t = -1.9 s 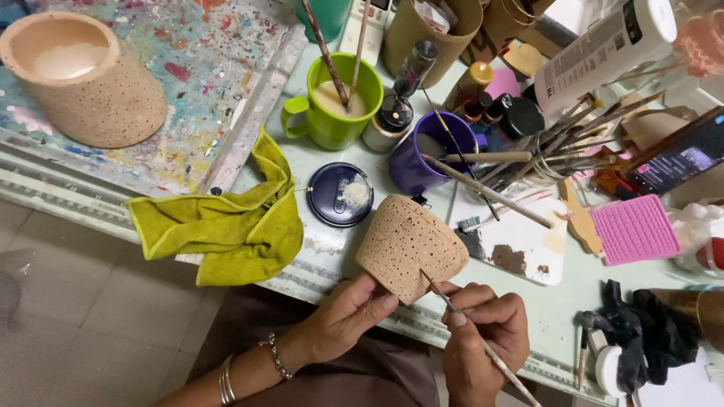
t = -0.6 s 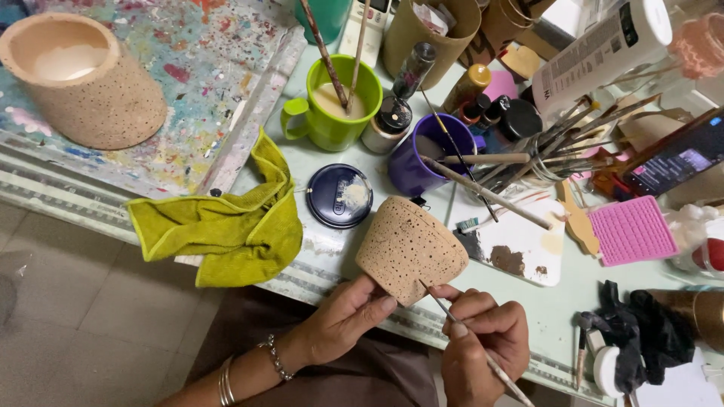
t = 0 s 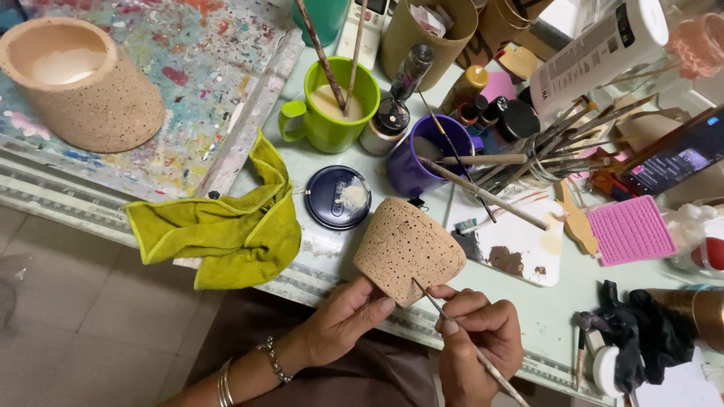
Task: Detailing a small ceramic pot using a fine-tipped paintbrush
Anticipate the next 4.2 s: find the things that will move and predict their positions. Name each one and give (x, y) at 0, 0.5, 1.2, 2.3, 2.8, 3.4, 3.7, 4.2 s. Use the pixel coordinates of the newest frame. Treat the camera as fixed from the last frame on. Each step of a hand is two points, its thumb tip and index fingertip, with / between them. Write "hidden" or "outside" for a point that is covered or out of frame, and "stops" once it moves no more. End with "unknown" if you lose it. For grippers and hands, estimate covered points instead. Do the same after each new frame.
small speckled beige ceramic pot: (406, 251) (407, 250) (407, 250) (408, 250) (395, 255) (402, 267) stops
fine-tipped paintbrush: (473, 346) (473, 339) (475, 338) (490, 339) (578, 353) (571, 335) (579, 338) (501, 366)
left hand: (391, 302)/(408, 277) (392, 301)/(411, 272) (391, 301)/(410, 272) (392, 302)/(411, 272) (356, 276)/(376, 287) (363, 277)/(382, 271) (362, 280)/(371, 292) (363, 283)/(381, 275)
right hand: (449, 322)/(465, 334) (458, 318)/(468, 326) (455, 309)/(469, 321) (478, 319)/(487, 327) (561, 316)/(571, 312) (533, 293)/(534, 295) (536, 296)/(538, 297) (485, 324)/(480, 323)

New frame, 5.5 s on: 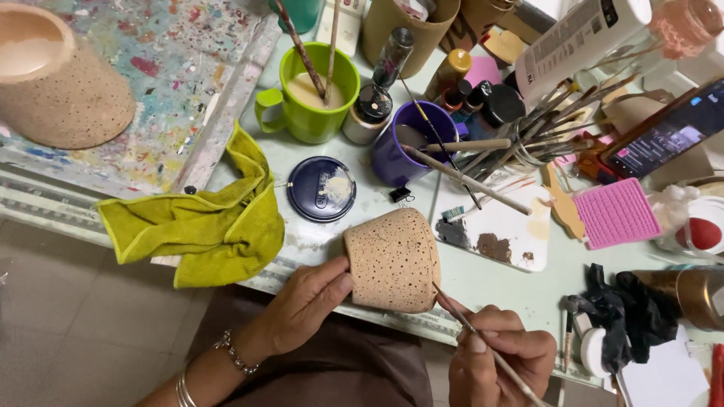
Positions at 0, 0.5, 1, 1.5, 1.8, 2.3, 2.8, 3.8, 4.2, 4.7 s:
small speckled beige ceramic pot: (393, 261) (393, 260) (393, 261) (393, 261) (389, 254) (385, 251) (384, 249) stops
fine-tipped paintbrush: (490, 349) (485, 345) (486, 345) (485, 345) (486, 353) (456, 346) (449, 341) (459, 346) (462, 338) (460, 335)
left hand: (352, 280)/(344, 296) (354, 280)/(344, 295) (353, 282)/(349, 294) (352, 281)/(352, 291) (343, 261)/(369, 235) (343, 264)/(367, 232) (343, 263)/(365, 227) (338, 257)/(362, 222) (342, 263)/(364, 225) (344, 266)/(365, 224)
right hand: (480, 343)/(495, 349) (476, 339)/(487, 341) (474, 337)/(485, 339) (475, 338)/(484, 340) (480, 354)/(493, 357) (449, 339)/(455, 348) (439, 333)/(447, 343) (454, 341)/(463, 349) (450, 323)/(460, 336) (451, 317)/(458, 330)

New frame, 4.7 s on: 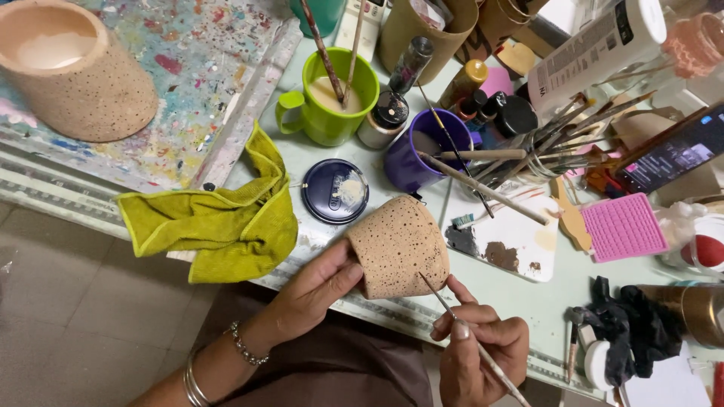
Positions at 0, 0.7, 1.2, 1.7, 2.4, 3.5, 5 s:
fine-tipped paintbrush: (475, 343) (474, 341) (476, 338) (472, 338) (482, 342) (487, 343) (496, 340)
right hand: (466, 324)/(473, 337) (465, 322)/(470, 334) (466, 324)/(475, 333) (461, 319)/(468, 334) (477, 331)/(484, 341) (482, 331)/(489, 343) (486, 324)/(497, 334)

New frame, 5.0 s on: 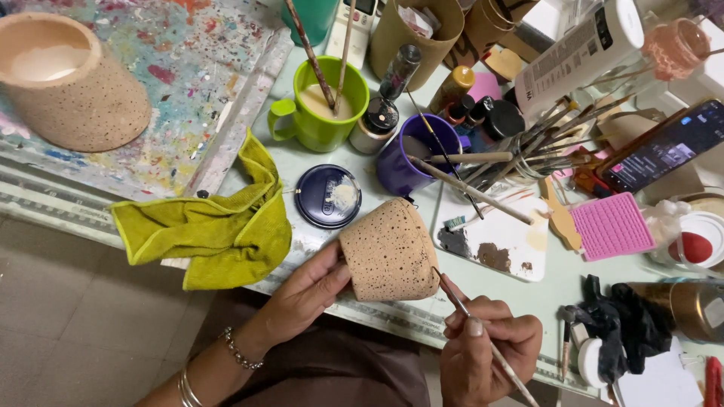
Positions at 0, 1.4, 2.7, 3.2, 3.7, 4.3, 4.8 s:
small speckled beige ceramic pot: (390, 251) (390, 252) (391, 254) (379, 241) (382, 240) (404, 248) (409, 261)
fine-tipped paintbrush: (486, 339) (485, 338) (487, 335) (563, 340) (568, 336) (483, 337) (469, 332)
left hand: (350, 267)/(373, 227) (349, 269)/(372, 227) (352, 271)/(375, 228) (341, 259)/(358, 220) (345, 258)/(355, 230) (366, 266)/(376, 226) (390, 292)/(399, 247)
right hand: (477, 324)/(487, 333) (479, 323)/(488, 335) (479, 319)/(488, 331) (532, 292)/(533, 302) (530, 285)/(530, 297) (414, 329)/(485, 279) (393, 315)/(485, 274)

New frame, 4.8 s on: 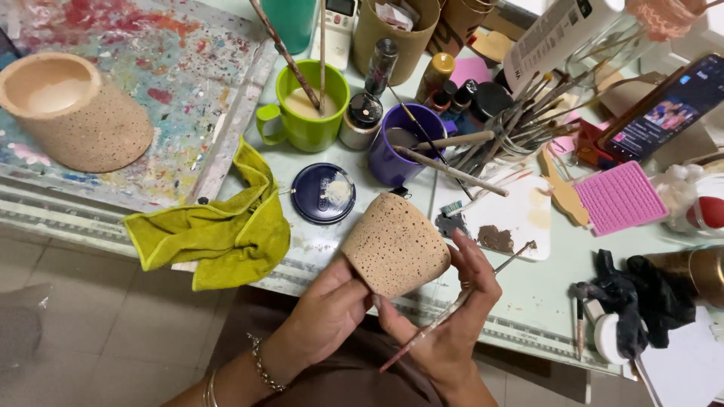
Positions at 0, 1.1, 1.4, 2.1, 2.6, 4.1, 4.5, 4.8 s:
fine-tipped paintbrush: (455, 308) (470, 344) (465, 337) (460, 334) stops
left hand: (379, 278)/(388, 234) (357, 293)/(377, 252) (357, 295)/(378, 265) (358, 295)/(376, 252) (357, 295)/(377, 260) (358, 298)/(374, 279) stops
right hand: (382, 298)/(466, 250) (459, 334)/(470, 345) (452, 325)/(463, 338) (445, 320)/(457, 333) stops

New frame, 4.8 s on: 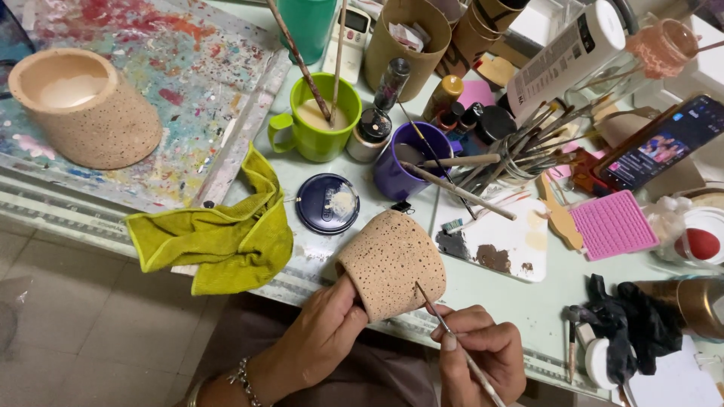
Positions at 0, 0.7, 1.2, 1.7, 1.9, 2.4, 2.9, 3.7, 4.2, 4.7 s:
small speckled beige ceramic pot: (391, 265) (384, 269) (389, 271) (393, 278) stops
fine-tipped paintbrush: (462, 347) (558, 335) (553, 326) (505, 364) (488, 366) (485, 362) (488, 363) (452, 362) (452, 361) (445, 362)
left hand: (361, 305)/(379, 287) (348, 312)/(354, 272) (360, 311)/(373, 283) (363, 320)/(370, 312) (360, 325)/(365, 322) stops
right hand: (451, 338)/(459, 349) (526, 289)/(526, 296) (517, 283)/(521, 290) (493, 354)/(507, 362) (474, 348)/(484, 364) (470, 341)/(480, 357) (473, 346)/(488, 361) (441, 348)/(456, 370) (441, 350)/(457, 368) (433, 348)/(448, 370)

